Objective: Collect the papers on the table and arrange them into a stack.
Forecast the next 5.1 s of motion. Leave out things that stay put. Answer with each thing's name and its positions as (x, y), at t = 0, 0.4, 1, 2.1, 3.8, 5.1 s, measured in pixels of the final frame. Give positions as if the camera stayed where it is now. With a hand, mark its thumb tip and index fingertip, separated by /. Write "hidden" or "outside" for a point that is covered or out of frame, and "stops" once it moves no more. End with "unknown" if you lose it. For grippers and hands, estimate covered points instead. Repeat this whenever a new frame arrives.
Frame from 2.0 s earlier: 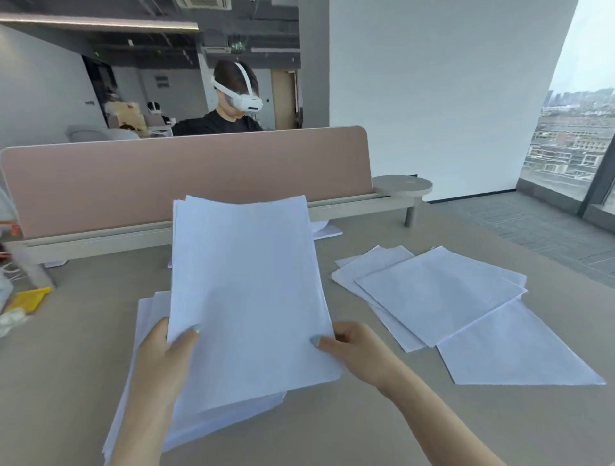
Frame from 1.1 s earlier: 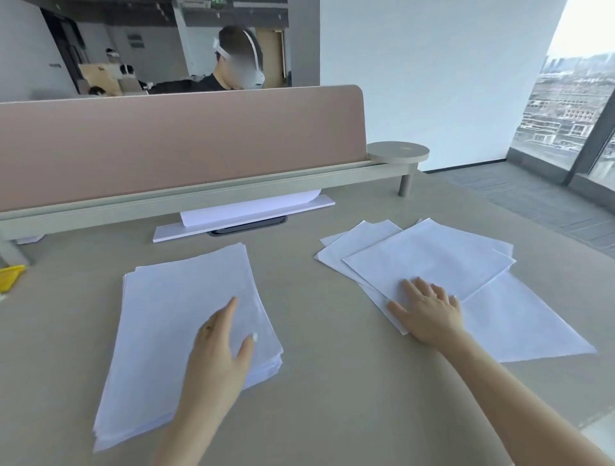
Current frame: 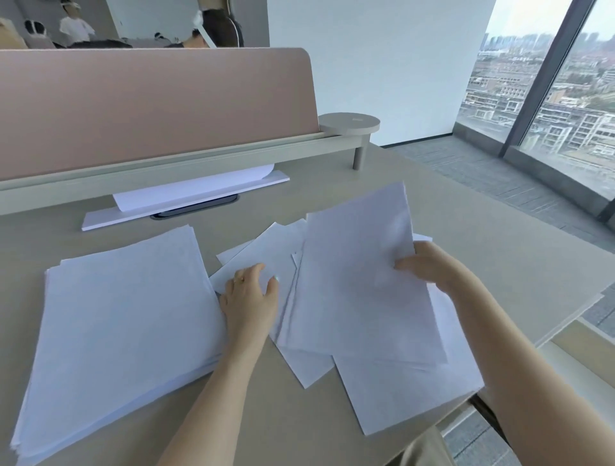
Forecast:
loose white paper sheets: (360, 283) (330, 300) (377, 324) (317, 294) (366, 211) (173, 248)
left hand: (270, 277)/(262, 265) (292, 278)/(267, 258) (342, 303)/(322, 269) (302, 283)/(283, 262) (290, 199)/(286, 180) (143, 225)/(140, 239)
right hand: (396, 268)/(390, 262) (353, 253)/(357, 254) (409, 274)/(415, 276) (330, 253)/(340, 256) (408, 214)/(403, 206) (294, 230)/(294, 220)

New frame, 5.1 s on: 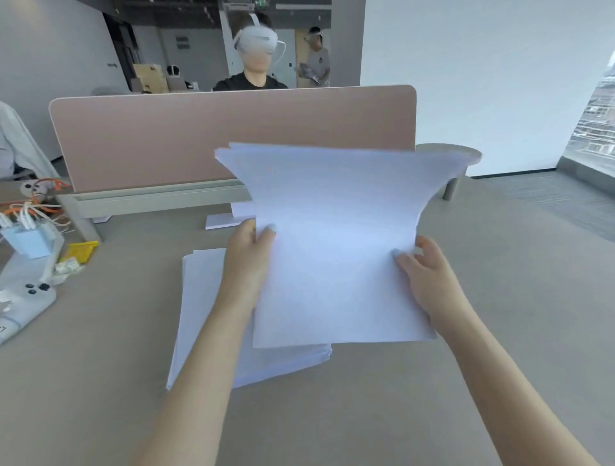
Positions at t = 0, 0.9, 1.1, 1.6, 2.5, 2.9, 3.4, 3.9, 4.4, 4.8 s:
stack of white paper: (240, 331) (265, 315) (268, 320) (316, 261) (332, 237) (335, 237) (326, 240) (323, 239) (317, 237) (317, 246)
left hand: (272, 230)/(270, 241) (217, 285)/(223, 294) (224, 296)/(221, 290) (257, 258)/(249, 236) (260, 195)/(269, 186) (251, 168)/(253, 151) (244, 169)/(269, 167) (256, 174)/(273, 177) (276, 190)/(271, 182) (283, 195)/(276, 188)
right hand: (396, 252)/(397, 242) (316, 301)/(314, 305) (327, 306)/(322, 313) (373, 205)/(353, 213) (393, 185)/(365, 186) (412, 153)/(377, 159) (409, 227)/(369, 226) (443, 198)/(384, 203) (449, 98)/(383, 117) (267, 171)/(267, 94)

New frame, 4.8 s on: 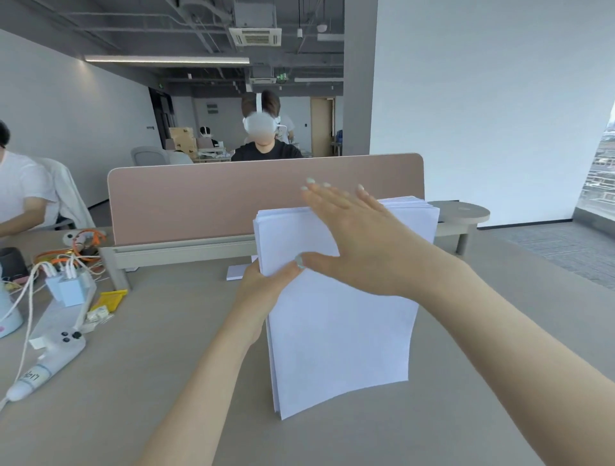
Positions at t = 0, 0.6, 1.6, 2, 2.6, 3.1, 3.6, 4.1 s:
stack of white paper: (341, 307) (341, 309) (341, 273) (347, 291) (350, 294) (346, 299) (344, 301) (351, 299)
left hand: (309, 257)/(302, 249) (310, 256)/(304, 258) (282, 275)/(292, 276) (290, 221)/(293, 212) (301, 246)/(308, 239) (305, 245)/(310, 239) (300, 246)/(313, 243) (299, 242)/(307, 239)
right hand: (299, 241)/(300, 178) (265, 224)/(271, 202) (398, 252)/(379, 261) (418, 208)/(389, 213) (422, 205)/(429, 174) (384, 213)/(382, 186) (369, 214)/(364, 184) (410, 243)/(388, 236)

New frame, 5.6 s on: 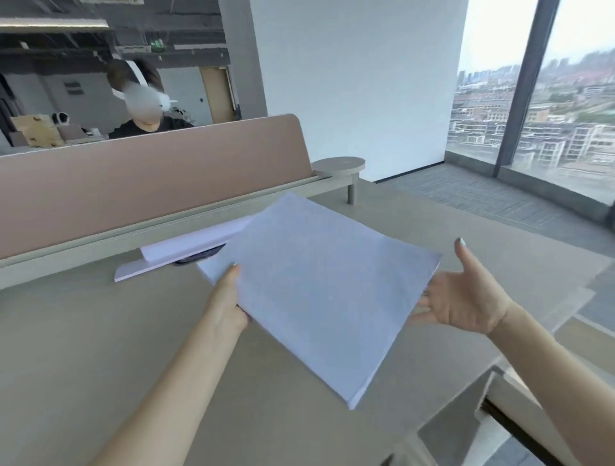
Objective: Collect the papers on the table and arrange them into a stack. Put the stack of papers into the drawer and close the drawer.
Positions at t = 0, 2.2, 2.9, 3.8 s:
stack of white paper: (325, 288) outside outside hidden
beige desk drawer: (562, 394) (562, 394) outside (583, 365)
left hand: (250, 259)/(266, 259) (614, 385)/(572, 380) (517, 343)/(523, 325) (520, 343)/(532, 321)
right hand: (440, 237)/(392, 261) outside outside (526, 402)/(547, 373)

